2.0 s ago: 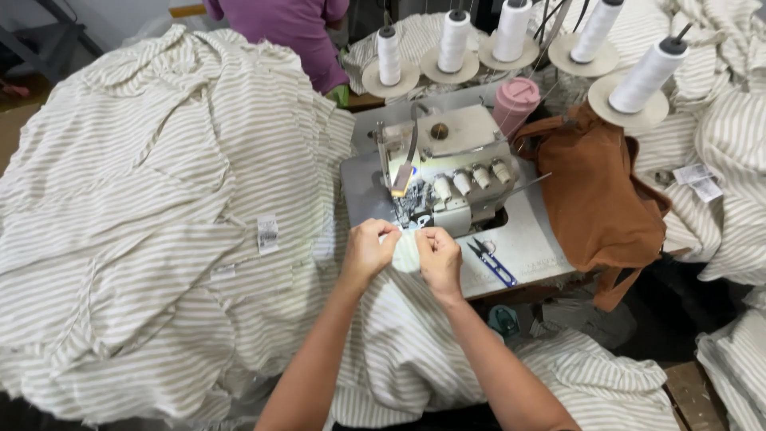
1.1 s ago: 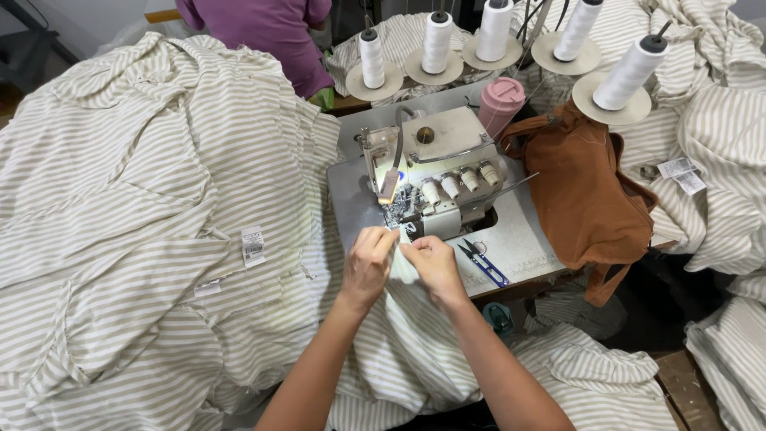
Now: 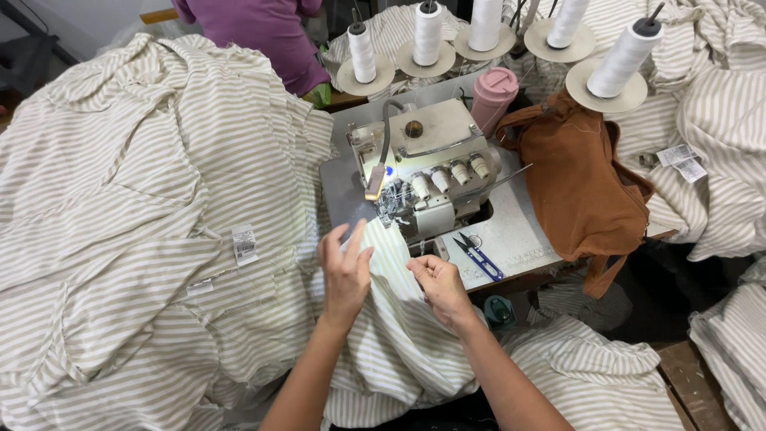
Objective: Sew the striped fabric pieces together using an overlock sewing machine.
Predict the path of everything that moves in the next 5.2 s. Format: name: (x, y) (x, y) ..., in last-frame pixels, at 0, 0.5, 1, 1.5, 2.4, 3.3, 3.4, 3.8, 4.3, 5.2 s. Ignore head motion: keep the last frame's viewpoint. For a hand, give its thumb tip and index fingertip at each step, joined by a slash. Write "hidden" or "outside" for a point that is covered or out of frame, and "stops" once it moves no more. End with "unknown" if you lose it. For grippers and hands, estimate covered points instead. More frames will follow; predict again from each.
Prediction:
beige and white striped garment: (395, 323) (373, 316) (389, 311) (378, 315) (375, 323) (336, 308) (331, 309) (338, 304) (352, 317) (355, 305)
left hand: (368, 246)/(363, 222) (313, 242)/(305, 245) (390, 265)/(396, 247) (359, 231)/(341, 210) (263, 213)/(260, 209) (405, 321)/(383, 287) (394, 316)/(374, 293) (377, 338)/(379, 342) (330, 304)/(321, 301) (353, 315)/(358, 322)
right hand: (412, 260)/(407, 266) (397, 262)/(403, 277) (403, 278)/(422, 299) (391, 270)/(417, 284) (474, 430)/(434, 391) (395, 324)/(397, 325) (380, 362)/(372, 366) (378, 318)/(383, 321) (384, 331)/(387, 332) (392, 330)/(382, 321)

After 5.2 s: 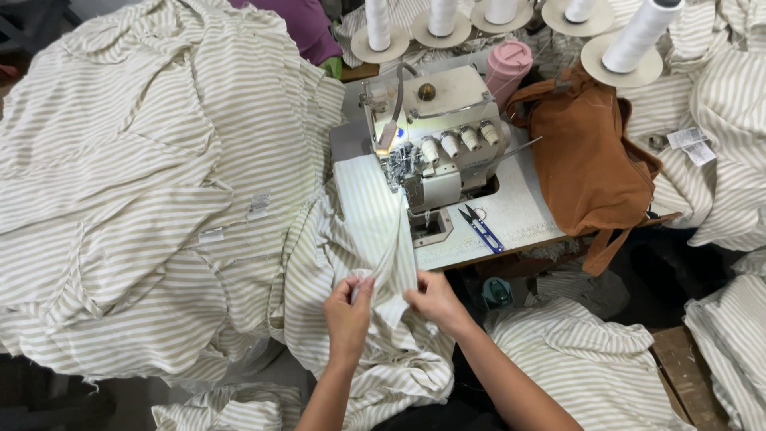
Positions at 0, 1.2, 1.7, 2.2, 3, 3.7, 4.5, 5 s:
beige and white striped garment: (371, 269) (364, 267) (351, 260) (350, 249) (352, 251) (345, 249) (384, 259) (369, 260)
left hand: (370, 278)/(374, 286) (409, 299)/(408, 288) (395, 262)/(401, 266) (396, 236)/(400, 241) (409, 254)/(411, 246) (395, 219)/(399, 203) (375, 215)/(377, 206) (325, 258)/(326, 251)
right hand: (405, 295)/(396, 287) (408, 304)/(399, 301) (399, 272)/(397, 274) (404, 261)/(399, 258) (405, 240)/(404, 255) (405, 242)/(401, 252) (409, 230)/(408, 226) (403, 224)/(407, 224)

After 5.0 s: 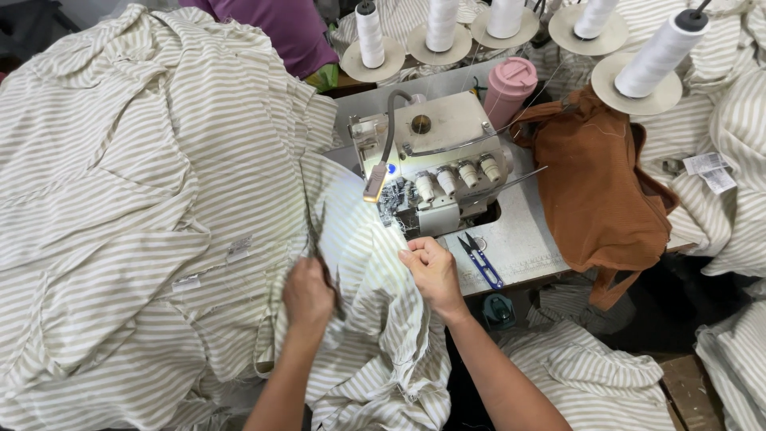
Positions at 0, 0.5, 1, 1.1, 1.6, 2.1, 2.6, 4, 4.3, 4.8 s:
beige and white striped garment: (365, 287) (386, 302) (342, 263) (339, 263) (340, 259) (332, 256) (362, 280) (365, 292) (364, 303) (359, 307)
left hand: (319, 284)/(320, 276) (363, 246)/(369, 229) (399, 249)/(400, 227) (399, 249)/(400, 227) (397, 246)/(399, 225) (394, 249)/(400, 228) (385, 324)/(379, 313) (393, 344)/(392, 344) (400, 370)/(402, 365) (400, 372)/(407, 366)
right hand: (402, 252)/(406, 250) (405, 252)/(407, 253) (404, 255)/(404, 256) (403, 255)/(402, 255) (404, 249)/(409, 248) (404, 243)/(410, 243) (408, 314)/(401, 306) (423, 344)/(426, 336) (414, 375)/(420, 384) (412, 375)/(408, 372)

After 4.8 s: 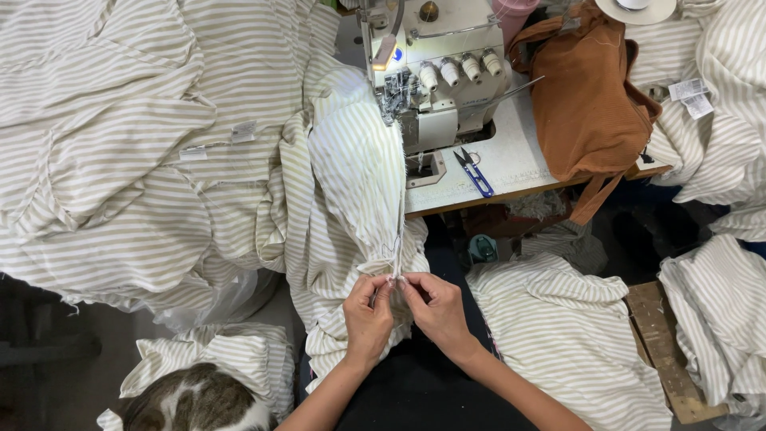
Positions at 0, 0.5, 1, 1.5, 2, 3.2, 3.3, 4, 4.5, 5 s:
beige and white striped garment: (353, 221) (355, 217) (350, 197) (355, 204) (355, 213) (352, 191) (353, 192) (346, 189) (337, 197) (352, 209)
left hand: (389, 284)/(396, 279) (394, 282)/(387, 272) (387, 283)/(391, 274) (405, 277)/(402, 297) (404, 286)/(402, 303) (392, 203)/(393, 204) (392, 204)/(394, 207) (387, 200)/(391, 201) (385, 194)/(389, 195) (405, 286)/(415, 283)
right hand: (401, 284)/(397, 282) (409, 275)/(388, 275) (376, 256)/(377, 235) (413, 186)/(407, 188) (397, 189)/(394, 194) (405, 202)/(400, 209) (409, 207)/(402, 212) (404, 197)/(399, 199) (401, 191)/(397, 193) (402, 188)/(400, 198)

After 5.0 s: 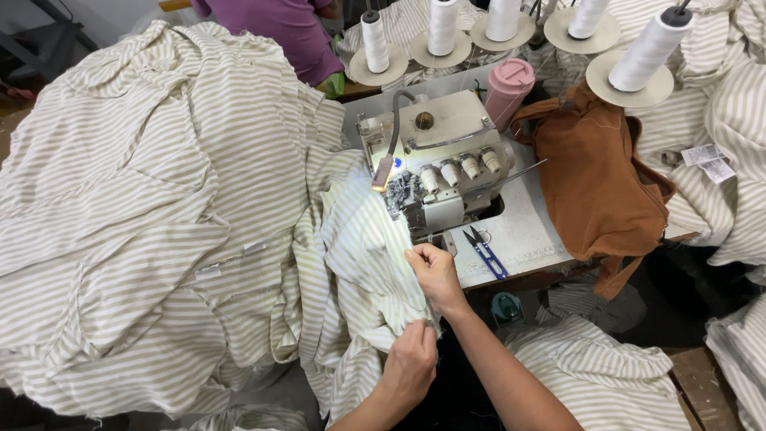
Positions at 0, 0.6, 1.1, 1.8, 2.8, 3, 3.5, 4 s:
beige and white striped garment: (359, 275) (364, 282) (365, 283) (370, 282) (384, 282) (386, 281) (382, 284) (375, 282)
left hand: (418, 352)/(428, 350) (309, 294)/(292, 291) (320, 279)/(324, 285) (359, 273)/(360, 301) (363, 265)/(359, 278) (366, 263)/(366, 274) (353, 258)/(356, 268) (343, 239)/(347, 227)

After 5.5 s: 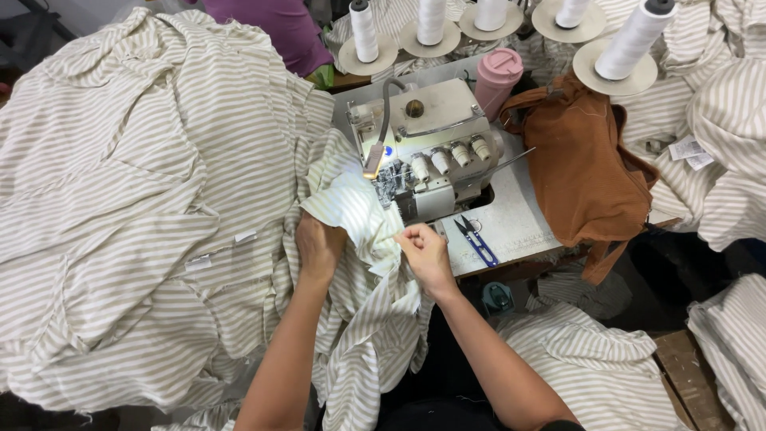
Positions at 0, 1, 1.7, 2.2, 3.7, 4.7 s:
beige and white striped garment: (365, 263) (363, 259) (352, 244) (354, 247) (349, 237) (346, 236)
left hand: (335, 217)/(334, 213) (311, 239)/(309, 226) (399, 287)/(385, 278) (369, 278)/(373, 271) (390, 255)/(392, 262) (398, 277)/(392, 265)
right hand: (397, 237)/(400, 240) (402, 270)/(415, 288) (400, 298)/(391, 272) (391, 276)/(392, 263) (402, 264)/(402, 267) (410, 266)/(389, 269)

